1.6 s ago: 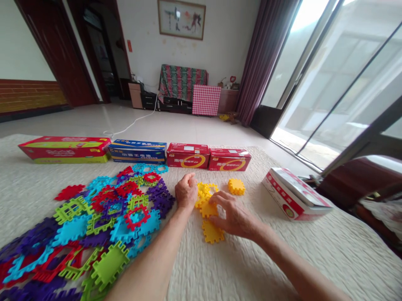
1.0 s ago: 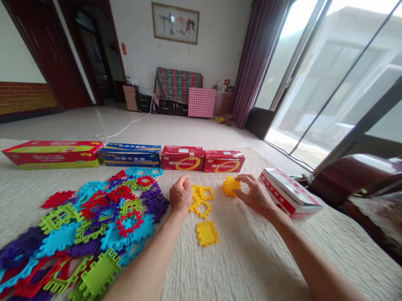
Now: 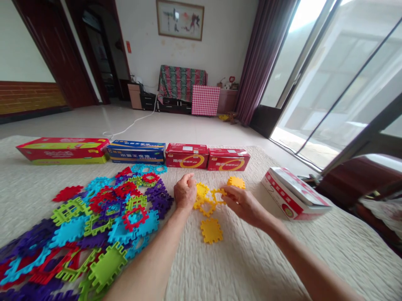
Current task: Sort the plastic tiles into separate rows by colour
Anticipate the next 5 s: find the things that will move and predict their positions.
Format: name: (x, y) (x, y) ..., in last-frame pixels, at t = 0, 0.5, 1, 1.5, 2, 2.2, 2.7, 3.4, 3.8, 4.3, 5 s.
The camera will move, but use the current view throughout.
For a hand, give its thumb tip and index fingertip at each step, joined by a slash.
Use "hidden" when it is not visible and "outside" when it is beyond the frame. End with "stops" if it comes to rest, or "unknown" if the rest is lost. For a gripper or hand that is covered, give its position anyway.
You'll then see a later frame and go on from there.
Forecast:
yellow square frame tile: (219, 196) (224, 203) (235, 192) (237, 191) (238, 193) (238, 193) (238, 193) hidden hidden hidden hidden
yellow tile with round hole: (207, 207) (207, 207) (207, 207) (207, 207) (207, 209) (208, 206) (211, 206) (237, 192) stops
solid yellow tile: (212, 231) (212, 231) (212, 231) (212, 231) (212, 231) (212, 231) (212, 231) (212, 231) (212, 231) (212, 231) (220, 217)
right hand: (224, 198)/(219, 197) (231, 211)/(230, 203) (238, 201)/(228, 186) (241, 199)/(229, 184) (216, 212)/(207, 205) (206, 209)/(207, 196) (210, 211)/(208, 194) (239, 202)/(230, 181) (245, 199)/(234, 180) (222, 217)/(216, 204) (228, 227)/(214, 208)

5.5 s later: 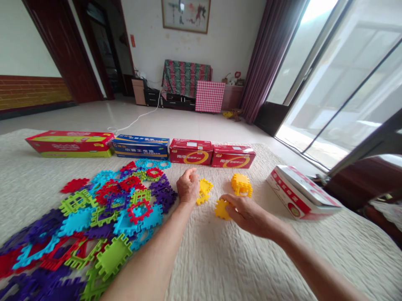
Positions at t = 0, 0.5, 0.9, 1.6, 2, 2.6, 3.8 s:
solid yellow tile: (224, 209) (224, 210) (245, 192) (245, 193) (245, 193) hidden hidden
solid yellow tile: (205, 186) (205, 186) (205, 186) (205, 186) (209, 196) (221, 196) (243, 200)
right hand: (228, 207)/(223, 208) (230, 219)/(220, 200) (252, 201)/(242, 186) (227, 205)/(213, 191) (218, 207)/(207, 196) (228, 190)/(220, 190) (250, 206)/(236, 185)

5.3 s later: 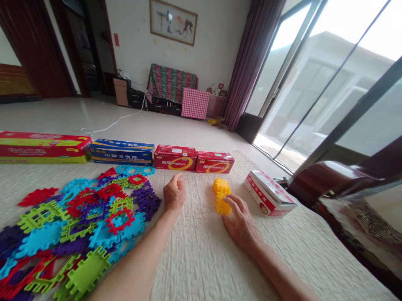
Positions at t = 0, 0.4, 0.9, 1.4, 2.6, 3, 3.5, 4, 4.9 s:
pile of mixed-colour tiles: (74, 233) (74, 233) (74, 233) (74, 233) (74, 233) (86, 234) (100, 227) (90, 238) (88, 235)
left hand: (180, 181)/(183, 175) (207, 200)/(210, 198) (213, 205)/(214, 207) (217, 207)/(215, 210) (153, 237)/(155, 234) (128, 185)/(137, 185) (143, 174)/(144, 173) (129, 184)/(128, 189) (53, 181)/(65, 187)
right hand: (227, 213)/(223, 198) (229, 212)/(233, 193) (229, 210)/(229, 196) (229, 208)/(229, 194) (175, 220)/(170, 208) (154, 207)/(154, 201) (155, 206)/(153, 203) (153, 208)/(152, 203) (152, 208)/(151, 205)

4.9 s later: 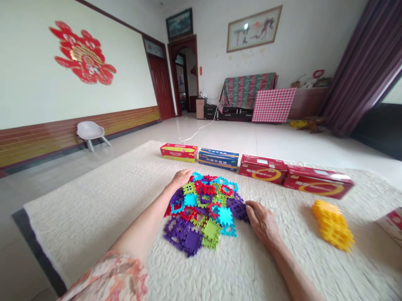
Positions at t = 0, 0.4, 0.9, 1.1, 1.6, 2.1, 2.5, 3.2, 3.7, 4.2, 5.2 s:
green four-pane window tile: hidden hidden hidden hidden hidden hidden hidden hidden (228, 212) (233, 228) (233, 228)
solid green tile: hidden hidden hidden hidden hidden hidden hidden hidden hidden (217, 186) (218, 178)
left hand: (191, 173)/(192, 177) (171, 192)/(173, 191) (175, 206)/(173, 198) (174, 210)/(174, 201) (172, 213)/(175, 204) (185, 242)/(186, 217) (182, 245)/(187, 229) (200, 212)/(206, 207) (220, 197)/(225, 190) (218, 185)/(224, 182) (216, 175)/(221, 173)
right hand: (248, 207)/(244, 205) (249, 209)/(250, 203) (188, 267)/(193, 231) (190, 262)/(193, 231) (189, 252)/(191, 237) (190, 253)/(191, 235) (206, 255)/(194, 241) (211, 219)/(207, 213) (237, 196)/(240, 191) (242, 198)/(240, 196) (243, 207)/(237, 202)

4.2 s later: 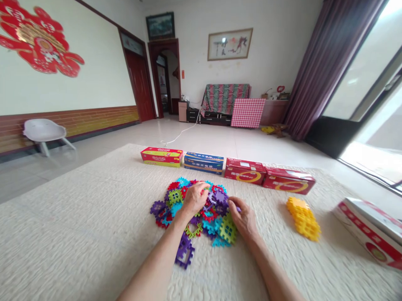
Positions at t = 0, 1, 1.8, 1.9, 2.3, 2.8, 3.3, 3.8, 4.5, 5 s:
solid green tile: (205, 191) (205, 183) (239, 203) (237, 203) (258, 201) (265, 205) stops
green cut-out tile: hidden hidden hidden hidden hidden (180, 193) (178, 193) (206, 198) (241, 195) (267, 205)
left hand: (206, 190)/(212, 187) (204, 180)/(209, 178) (233, 198)/(240, 192) (232, 198)/(239, 191) (185, 193)/(188, 184) (179, 198)/(179, 188) (178, 191)/(182, 190) (203, 191)/(207, 187) (202, 187)/(205, 185) (178, 199)/(179, 196)
right hand: (230, 202)/(227, 200) (232, 211)/(225, 206) (243, 203)/(239, 194) (241, 202)/(238, 194) (265, 201)/(264, 194) (226, 207)/(221, 201) (192, 218)/(190, 216) (215, 196)/(212, 196) (248, 190)/(244, 190) (275, 199)/(275, 200)

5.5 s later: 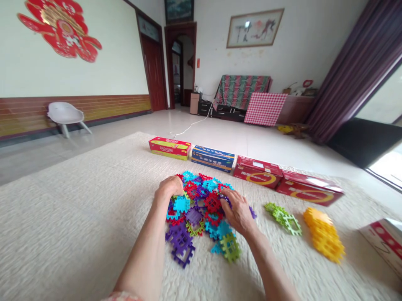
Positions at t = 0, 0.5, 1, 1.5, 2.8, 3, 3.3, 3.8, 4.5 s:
green cut-out tile: (180, 196) (178, 195) (179, 190) (179, 189) (195, 170) (195, 168) (231, 180) (291, 211) (294, 237)
green cut-out tile: hidden (219, 194) (215, 193) (214, 192) (200, 184) (208, 183) (230, 189) (286, 217) (269, 235)
left hand: (179, 196)/(181, 195) (179, 191)/(180, 193) (179, 184)/(181, 185) (181, 179)/(183, 179) (192, 165)/(193, 165) (196, 166)/(196, 165) (226, 178)/(230, 177) (205, 176)/(206, 175) (187, 190)/(189, 188)
right hand: (225, 199)/(221, 193) (224, 196)/(219, 195) (220, 190)/(215, 194) (218, 190)/(213, 190) (203, 180)/(204, 184) (210, 181)/(212, 185) (235, 186)/(235, 179) (286, 208)/(286, 204) (217, 193)/(212, 192)

